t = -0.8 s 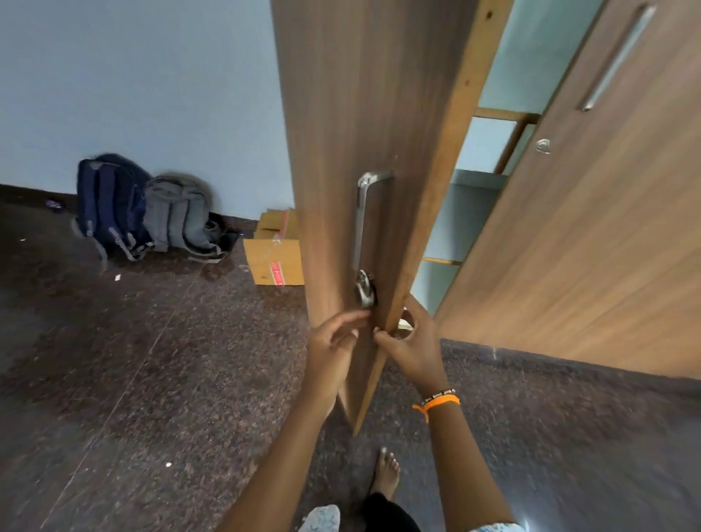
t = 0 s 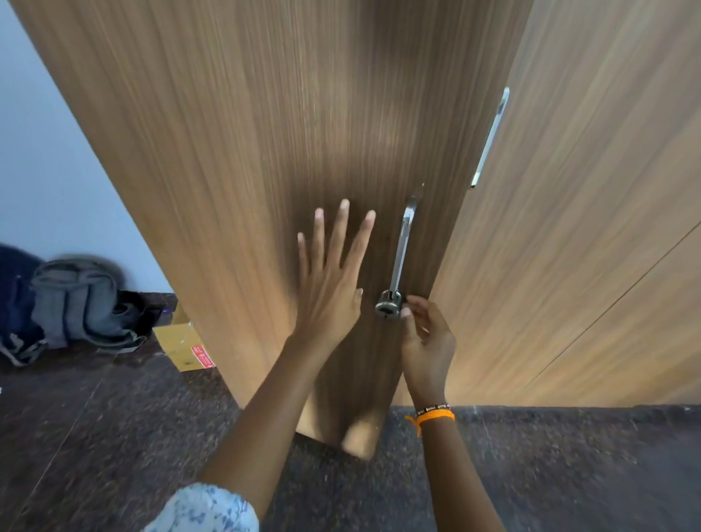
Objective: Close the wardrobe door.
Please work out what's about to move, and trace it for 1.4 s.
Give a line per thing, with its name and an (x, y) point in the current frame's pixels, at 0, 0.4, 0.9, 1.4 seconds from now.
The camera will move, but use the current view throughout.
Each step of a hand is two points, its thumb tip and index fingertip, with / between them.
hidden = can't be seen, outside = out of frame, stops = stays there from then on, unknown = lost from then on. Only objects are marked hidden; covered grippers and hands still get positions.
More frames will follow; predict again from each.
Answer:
wooden wardrobe door with metal handle: (290, 181) (286, 155) (286, 132) (272, 128)
left hand: (359, 290)/(362, 214) (365, 277)/(359, 188) (364, 234)/(365, 161) (357, 236)/(371, 168)
right hand: (406, 310)/(405, 301) (415, 198)/(398, 222) (416, 161)/(402, 182) (413, 155)/(399, 178)

